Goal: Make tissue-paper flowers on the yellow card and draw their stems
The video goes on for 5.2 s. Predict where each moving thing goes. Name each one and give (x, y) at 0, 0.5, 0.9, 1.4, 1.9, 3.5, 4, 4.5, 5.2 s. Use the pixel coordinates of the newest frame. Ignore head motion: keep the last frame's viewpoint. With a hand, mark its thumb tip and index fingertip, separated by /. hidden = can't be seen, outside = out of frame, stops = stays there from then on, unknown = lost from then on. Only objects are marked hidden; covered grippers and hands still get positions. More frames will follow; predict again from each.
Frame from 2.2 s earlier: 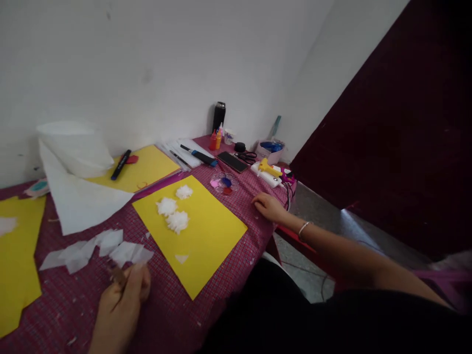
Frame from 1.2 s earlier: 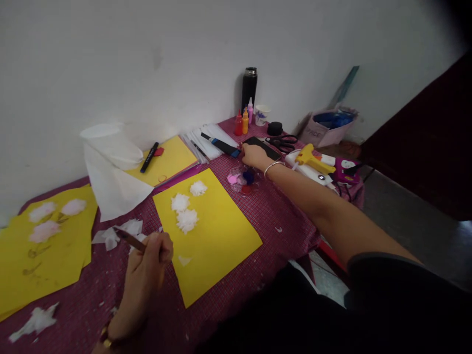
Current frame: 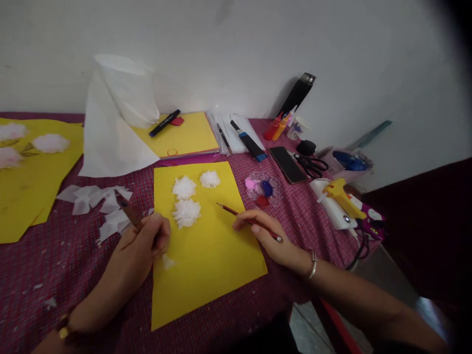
red pencil: (249, 221) (255, 228) (254, 228) (253, 228) (252, 228) (286, 215) stops
flat wooden stick: (130, 211) (120, 209) (122, 209) (125, 210) hidden hidden (320, 173) (304, 176) (297, 184)
right hand: (251, 225)/(242, 225) (247, 224)/(250, 235) stops

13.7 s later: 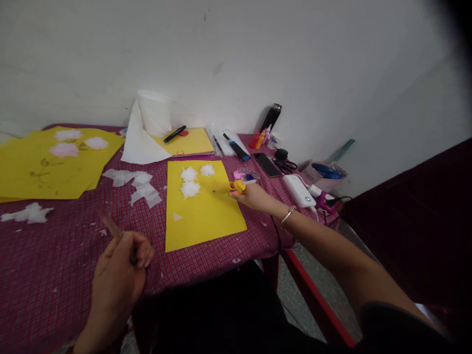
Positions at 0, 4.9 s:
yellow hot glue gun: (235, 187) (241, 197)
right hand: (230, 194)/(230, 192) (235, 204)/(235, 202)

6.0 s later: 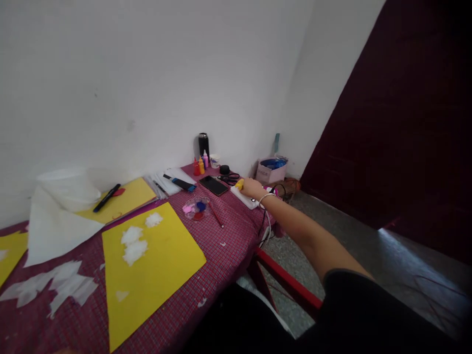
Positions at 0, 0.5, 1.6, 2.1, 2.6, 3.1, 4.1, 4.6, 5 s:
flat wooden stick: hidden outside (164, 227) (156, 220) (152, 228) (150, 231) (154, 231) (154, 217) (165, 216)
yellow hot glue gun: (240, 184) (240, 186) hidden (218, 189) stops
small white tissue square: (84, 290) (84, 290) (84, 290) (95, 249) (121, 241) (122, 243) (125, 245) (134, 232) (153, 224)
right hand: (240, 189)/(242, 184) (235, 190)/(239, 185) (164, 228)/(163, 236) (161, 220)/(150, 224) (155, 229)/(144, 235) (157, 230)/(144, 236) (158, 226)/(151, 232) (154, 213)/(152, 217) (164, 210)/(164, 214)

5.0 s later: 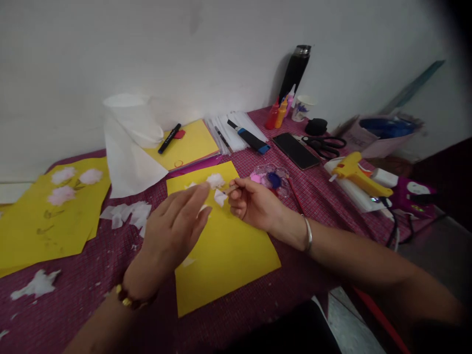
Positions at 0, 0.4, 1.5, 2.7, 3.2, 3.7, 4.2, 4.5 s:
flat wooden stick: (235, 188) (245, 177) (248, 199) (237, 224) (243, 210) (247, 213) stops
small white tissue square: (220, 198) (230, 199) (227, 209) stops
small white tissue square: (147, 232) (147, 232) (147, 232) (154, 235) (172, 230) (204, 222) (206, 224) (205, 230)
left hand: (206, 214)/(213, 194) (234, 259)/(239, 256) (230, 278)/(236, 267) (166, 243)/(162, 245) (174, 229)/(170, 233) (214, 227)/(211, 223) (208, 226)/(210, 222) (198, 221)/(209, 222)
right hand: (233, 179)/(233, 185) (237, 177)/(237, 185) (241, 189)/(242, 200) (230, 219)/(233, 229) (238, 210)/(236, 212) (237, 219)/(227, 222) stops

